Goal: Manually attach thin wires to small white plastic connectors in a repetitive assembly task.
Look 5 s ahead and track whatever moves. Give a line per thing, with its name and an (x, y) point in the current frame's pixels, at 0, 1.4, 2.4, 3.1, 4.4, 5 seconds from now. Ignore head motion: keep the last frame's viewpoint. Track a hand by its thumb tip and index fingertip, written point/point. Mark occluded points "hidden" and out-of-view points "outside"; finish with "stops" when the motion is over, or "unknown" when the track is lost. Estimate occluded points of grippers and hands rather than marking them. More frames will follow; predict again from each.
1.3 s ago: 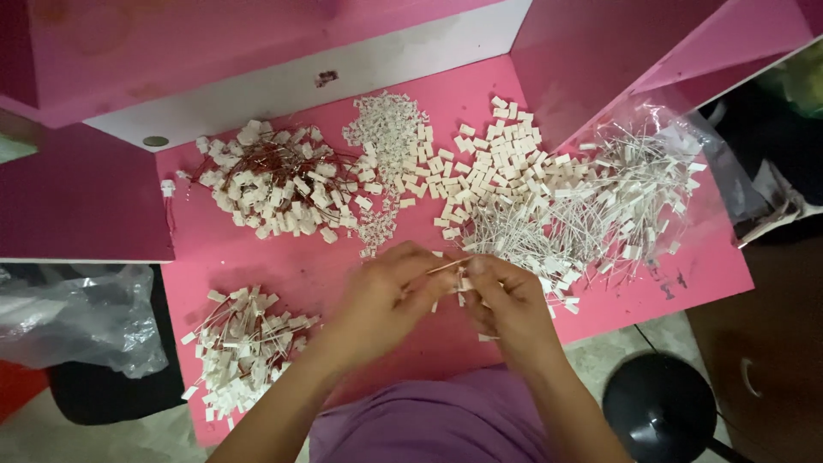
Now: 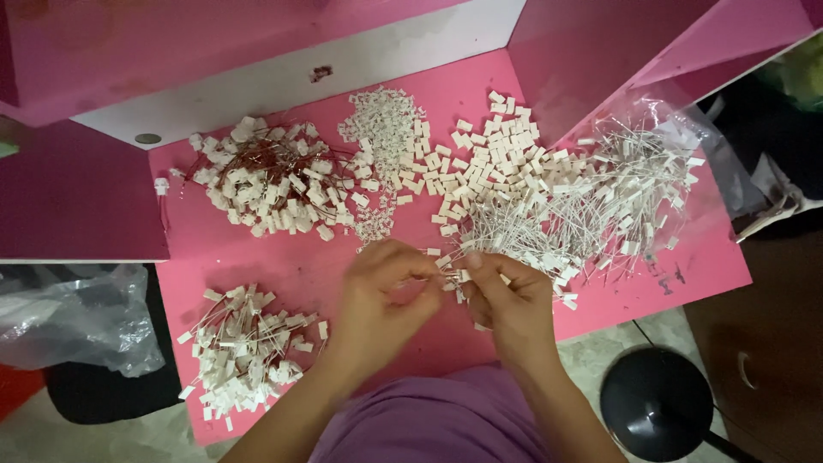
white connector assembly with red and white wires: (460, 277) (447, 289) (408, 306) (405, 275) (380, 299) (305, 333)
handful of white connector housings: (482, 324) (469, 341) (474, 337) (460, 302) (471, 336) (475, 295)
left hand: (436, 288)/(434, 279) (437, 298)/(436, 287) (381, 222)/(385, 222) (420, 262)/(429, 244) (367, 312)/(373, 298) (332, 220)/(332, 211)
right hand: (478, 257)/(460, 268) (457, 271)/(444, 288) (445, 279)/(436, 293) (443, 256)/(441, 267) (449, 280)/(447, 283) (476, 258)/(463, 266)

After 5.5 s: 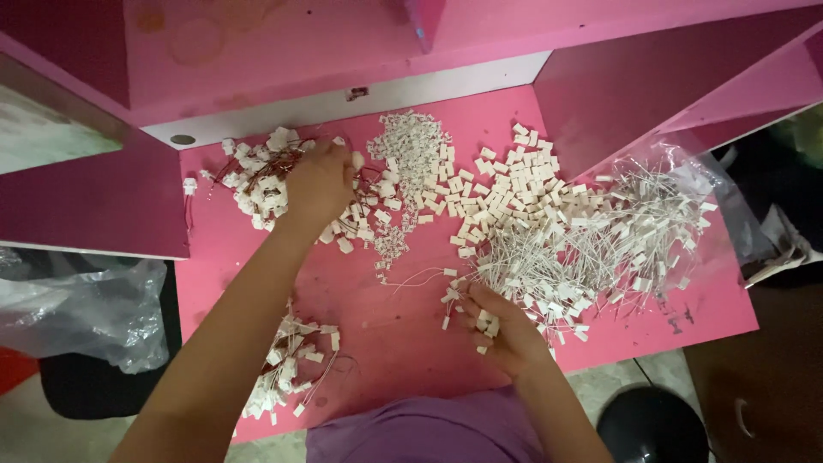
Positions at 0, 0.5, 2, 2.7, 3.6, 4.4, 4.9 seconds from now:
white plug with red wires: hidden (436, 248) (413, 369) (400, 378) (393, 359) (404, 356) (394, 372)
small white rectangular connector housing: hidden hidden hidden hidden hidden (449, 305) (473, 324)
handful of white connector housings: (486, 325) (473, 311) (492, 350) hidden (485, 325) (489, 349) (496, 370)
left hand: (348, 170)/(348, 170) (427, 239)/(429, 218) (469, 330)/(473, 334) (466, 345)/(463, 355) (436, 315)/(440, 323) (438, 320)/(446, 328) (439, 343)/(445, 351)
right hand: (478, 285)/(464, 289) (470, 256)/(431, 269) (485, 301)/(473, 301) (474, 310)/(465, 312) (487, 293)/(461, 282) (469, 312)/(449, 295) (478, 310)/(467, 314)

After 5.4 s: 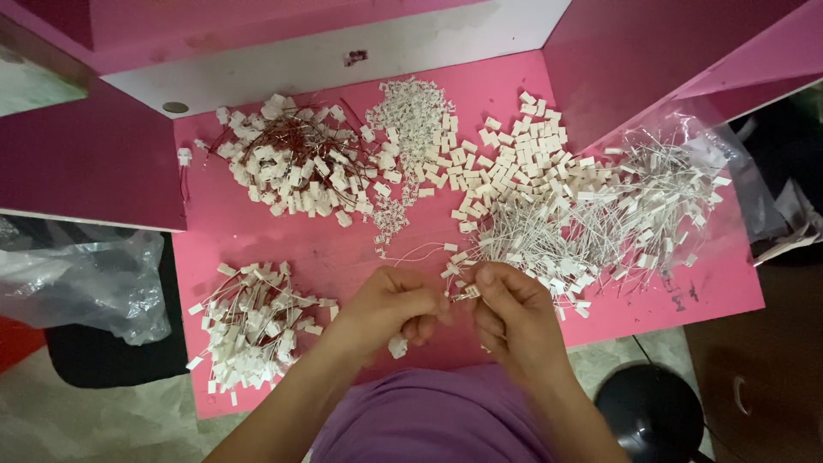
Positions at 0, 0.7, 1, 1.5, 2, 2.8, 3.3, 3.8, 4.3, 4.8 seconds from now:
white plug with red wires: (397, 345) (400, 345) (396, 344) (434, 292) (412, 279) (431, 281) (430, 283) (429, 287) (428, 290) (447, 286)
small white rectangular connector housing: (472, 292) (459, 292) (453, 297) (473, 286) (468, 276) (475, 269) (473, 275) (477, 279) (481, 270) (485, 271)
handful of white connector housings: (486, 346) hidden hidden hidden (486, 327) (497, 324) hidden hidden hidden hidden
left hand: (438, 302)/(442, 319) (443, 300)/(448, 312) (447, 303)/(450, 318) (392, 244)/(390, 252) (409, 220)/(403, 216) (465, 285)/(471, 263) (464, 286)/(470, 263) (462, 292)/(459, 278) (463, 281)/(465, 257) (471, 287)/(473, 264)
right hand: (488, 275)/(471, 283) (472, 277)/(458, 281) (465, 279)/(450, 282) (484, 271)/(475, 275) (477, 261)/(468, 275) (493, 262)/(492, 266) (491, 265)/(497, 275) (489, 268)/(485, 276) (503, 257)/(489, 263) (508, 259)/(492, 257)

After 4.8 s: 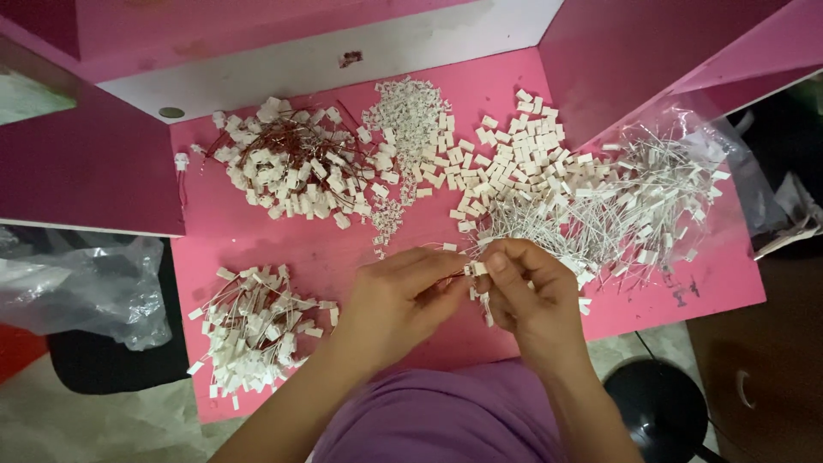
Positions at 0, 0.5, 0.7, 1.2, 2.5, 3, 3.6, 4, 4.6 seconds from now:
white plug with red wires: (437, 286) (423, 295) (431, 295) hidden (397, 375) (422, 352) (453, 327) (452, 318) hidden
small white rectangular connector housing: (476, 269) (475, 271) (474, 273) (473, 275) (454, 311) (442, 343) (507, 292) stops
small connector with white wires: hidden hidden hidden hidden (456, 257) (427, 299) (475, 279) (433, 322) (433, 326)
left hand: (460, 286)/(462, 263) (460, 285)/(459, 262) (463, 289)/(462, 263) (461, 294)/(463, 271) (437, 266)/(445, 261) (434, 249)/(446, 247) (473, 296)/(477, 297) (467, 284)/(475, 289) (463, 280)/(468, 294)
right hand: (498, 257)/(483, 256) (501, 256)/(485, 260) (501, 257)/(485, 258) (490, 264)/(478, 265) (448, 287)/(434, 285) (437, 320)/(429, 311) (510, 258)/(495, 253) (512, 262)/(496, 260) (513, 262)/(501, 270)

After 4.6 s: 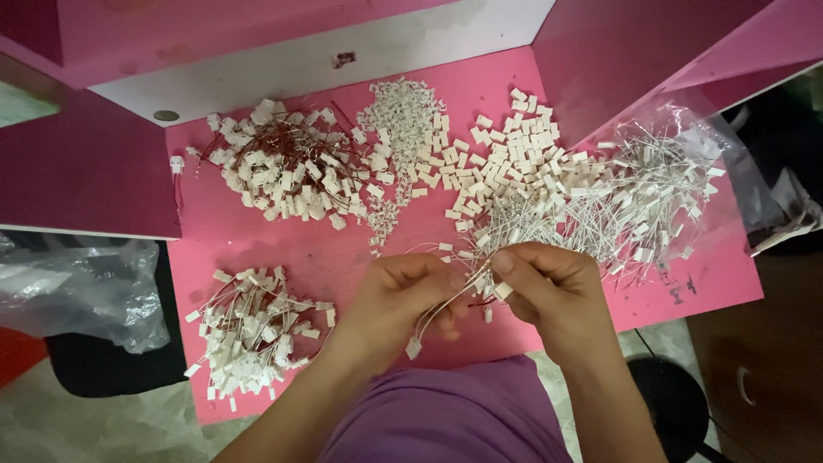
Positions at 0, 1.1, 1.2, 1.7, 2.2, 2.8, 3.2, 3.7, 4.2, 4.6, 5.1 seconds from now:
small white rectangular connector housing: (502, 291) (492, 284) (493, 287) (483, 288) (466, 292) (463, 289) (466, 287) (465, 291) (471, 279) (471, 279) (465, 285)
small connector with white wires: (427, 324) (473, 297) (474, 298) (467, 292) hidden hidden hidden hidden hidden hidden hidden
handful of white connector housings: hidden hidden hidden (532, 285) (514, 301) (507, 295) (513, 291) (513, 292) (518, 287) (518, 288) (509, 290)
left hand: (456, 278)/(462, 292) (455, 311)/(451, 316) (454, 313)/(452, 317) (454, 304)/(448, 309) (451, 292)/(444, 300) (451, 296)/(444, 299) (451, 291)/(450, 303) (449, 293)/(446, 293) (451, 295)/(452, 282) (451, 297)/(447, 285) (446, 298)/(445, 286)
right hand: (507, 260)/(495, 267) (508, 255)/(491, 273) (506, 256)/(490, 277) (491, 266)/(479, 275) (471, 271)/(463, 277) (468, 272)/(461, 276) (472, 266)/(460, 274) (467, 268)/(458, 279) (484, 254)/(468, 274) (482, 255)/(467, 271) (471, 260)/(457, 274)

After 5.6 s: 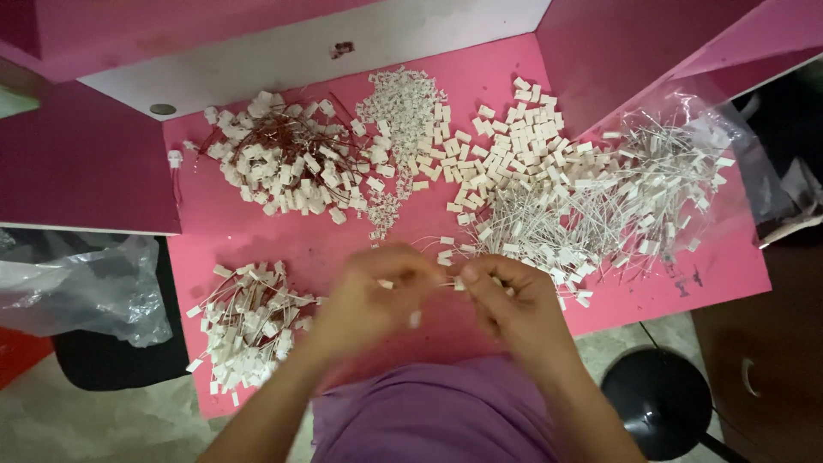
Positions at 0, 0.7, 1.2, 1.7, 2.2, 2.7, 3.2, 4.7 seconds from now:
small white rectangular connector housing: (459, 283) (455, 298) (438, 291) (447, 290) (452, 302) (458, 285) (461, 276) (452, 283)
small connector with white wires: (415, 315) (424, 325) (407, 324) (402, 310) (430, 307) (416, 282) hidden hidden
left hand: (430, 279)/(433, 271) (371, 247)/(369, 244) (420, 273)/(419, 265) (435, 274)/(442, 258) (441, 279)/(442, 271) (444, 293)/(445, 274) (449, 291)/(446, 270) (445, 296)/(448, 272)
right hand: (473, 270)/(462, 278) (458, 280)/(455, 295) (435, 273)/(432, 281) (449, 272)/(440, 281) (455, 281)/(443, 279) (470, 272)/(459, 272) (474, 263)/(476, 269) (470, 270)/(473, 279)

